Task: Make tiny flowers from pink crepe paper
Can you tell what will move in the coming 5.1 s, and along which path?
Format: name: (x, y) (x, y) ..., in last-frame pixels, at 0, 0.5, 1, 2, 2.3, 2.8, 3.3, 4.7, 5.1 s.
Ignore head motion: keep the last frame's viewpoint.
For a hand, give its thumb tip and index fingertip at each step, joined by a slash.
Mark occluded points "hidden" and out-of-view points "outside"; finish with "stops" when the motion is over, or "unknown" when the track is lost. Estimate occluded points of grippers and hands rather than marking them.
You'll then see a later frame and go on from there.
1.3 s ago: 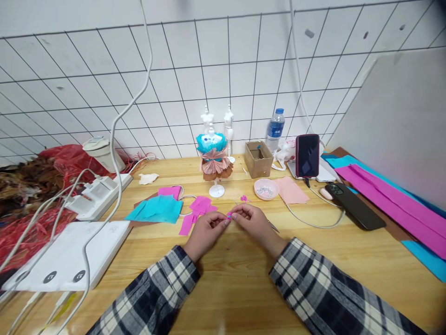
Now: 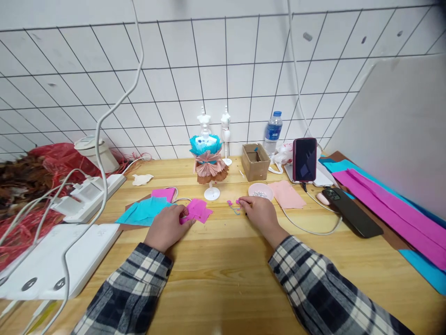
left hand: (193, 219)/(187, 219) (210, 221)/(208, 216) (219, 232)/(218, 231) (235, 251)/(230, 235) (236, 255)/(230, 235) (237, 256)/(231, 234) (239, 260)/(231, 238) (217, 217)/(219, 218) (227, 226)/(225, 225)
right hand: (243, 201)/(239, 202) (244, 206)/(248, 210) (242, 204)/(245, 208) (237, 215)/(240, 219) (239, 215)/(242, 219) (240, 215)/(243, 219) (240, 216)/(242, 220) (233, 205)/(235, 208) (264, 152)/(266, 153)

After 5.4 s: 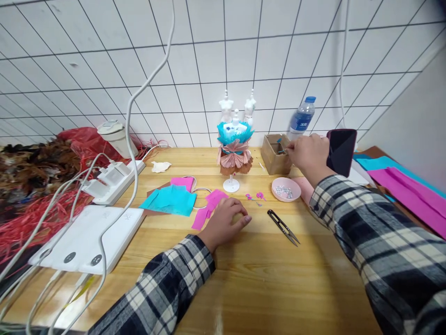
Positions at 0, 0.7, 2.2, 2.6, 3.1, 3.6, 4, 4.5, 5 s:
black thread snips: (283, 227) (283, 227) (283, 227) (281, 220) (274, 221) (280, 214) (269, 223) (311, 207) (279, 232)
pink crepe paper strip: (201, 218) (201, 218) (201, 218) (201, 218) (202, 214) (206, 186) (249, 228) (292, 219) (262, 245)
left hand: (250, 218)/(247, 218) (228, 202)/(228, 201) (209, 197)/(202, 196) (211, 203)/(206, 196) (209, 197)/(205, 190) (213, 199)/(211, 200) (243, 231)/(251, 231) (260, 261)/(268, 232) (250, 226)/(253, 213)
right hand: (288, 147)/(291, 148) (281, 201)/(278, 200) (273, 206)/(280, 210) (276, 224)/(285, 226) (267, 223)/(275, 224) (269, 205)/(272, 210) (248, 226)/(250, 224) (300, 215)/(301, 214) (269, 253)/(261, 240)

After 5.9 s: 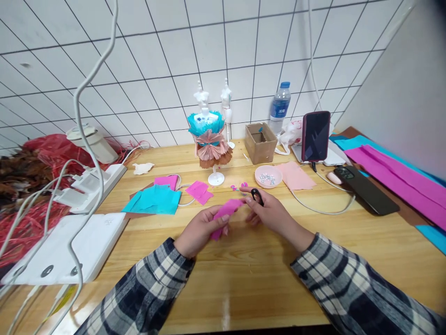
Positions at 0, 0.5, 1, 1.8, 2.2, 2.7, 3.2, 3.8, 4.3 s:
black thread snips: (256, 196) (246, 202) (242, 205) (241, 217) stops
pink crepe paper strip: (224, 215) (219, 210) (216, 211) (220, 211) (222, 214) (223, 214) (224, 214) (226, 213) (228, 213)
left hand: (231, 216)/(235, 214) (222, 205)/(228, 206) (220, 205)/(224, 204) (223, 206)/(228, 199) (226, 208)/(231, 200) (228, 210)/(233, 201) (228, 210)/(232, 200) (230, 211)/(233, 202) (232, 214)/(234, 202)
right hand: (245, 199)/(241, 190) (243, 209)/(237, 204) (245, 209)/(237, 206) (238, 210)/(239, 221) (236, 208)/(234, 219) stops

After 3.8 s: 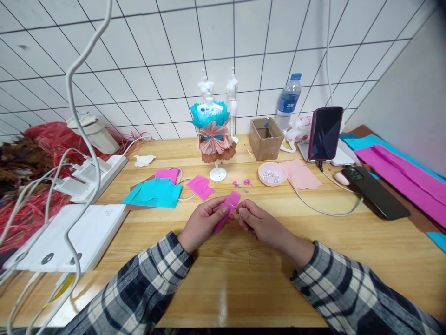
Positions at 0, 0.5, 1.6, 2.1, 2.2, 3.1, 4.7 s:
black thread snips: (242, 218) (241, 218) (239, 218) hidden hidden hidden (253, 207)
pink crepe paper strip: (227, 209) (229, 209) (228, 211) (230, 213) (230, 213) (227, 218) (208, 191)
small pink crepe paper rectangle: hidden hidden hidden hidden hidden (238, 203) (230, 215)
left hand: (232, 208)/(235, 199) (233, 211)/(236, 199) (233, 211)/(237, 199) (234, 213)/(237, 201) (235, 212)/(237, 201) (236, 215)/(239, 203) (208, 198)/(207, 177)
right hand: (238, 208)/(238, 216) (237, 207)/(236, 215) (236, 208)/(239, 217) (237, 208)/(238, 215) (238, 209)/(236, 214) (238, 209)/(237, 216) (250, 214)/(249, 207)

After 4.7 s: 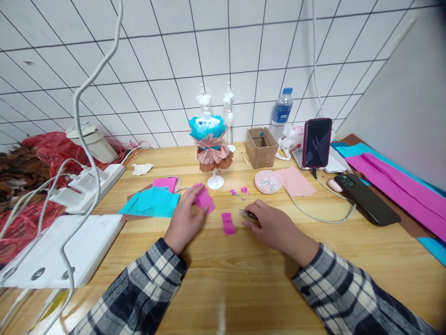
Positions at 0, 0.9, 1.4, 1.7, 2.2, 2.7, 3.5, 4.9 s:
black thread snips: (249, 215) (268, 210) stops
thin white tape roll: (183, 194) (183, 194) (183, 194) (183, 194) (183, 190) (177, 200) (225, 215) (223, 216)
folded pink crepe paper scraps: (197, 194) (197, 194) (197, 194) (197, 194) (187, 182) (190, 195) stops
left hand: (206, 206)/(205, 186) (232, 232)/(233, 227) (220, 218)/(223, 214) (185, 206)/(182, 203) (167, 184)/(172, 186) (183, 190)/(181, 186) (225, 232)/(224, 220) (231, 236)/(235, 228)
right hand: (248, 222)/(246, 215) (240, 228)/(239, 227) (236, 232)/(238, 233) (239, 229)/(236, 230) (240, 227)/(236, 227) (239, 234)/(232, 230) (238, 224)/(238, 197) (239, 225)/(239, 216)

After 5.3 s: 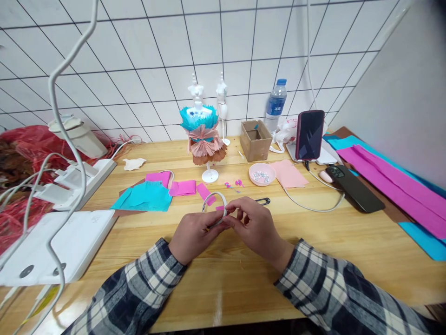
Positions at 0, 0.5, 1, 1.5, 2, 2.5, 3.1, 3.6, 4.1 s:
thin white tape roll: (215, 207) (215, 207) (214, 207) (213, 208) (189, 197) (193, 195) (215, 208) stops
left hand: (226, 224)/(228, 218) (226, 223)/(228, 216) (225, 222)/(227, 215) (220, 216)/(222, 207) (194, 204)/(199, 192) (195, 204)/(200, 191) (227, 223)/(228, 216) (226, 224)/(230, 224) (225, 224)/(231, 222)
right hand: (226, 218)/(227, 212) (226, 217)/(228, 213) (227, 216)/(227, 205) (235, 206)/(236, 186) (227, 235)/(242, 243) (230, 220)/(229, 222) (227, 216)/(224, 204) (227, 213)/(228, 200) (227, 214)/(235, 208)

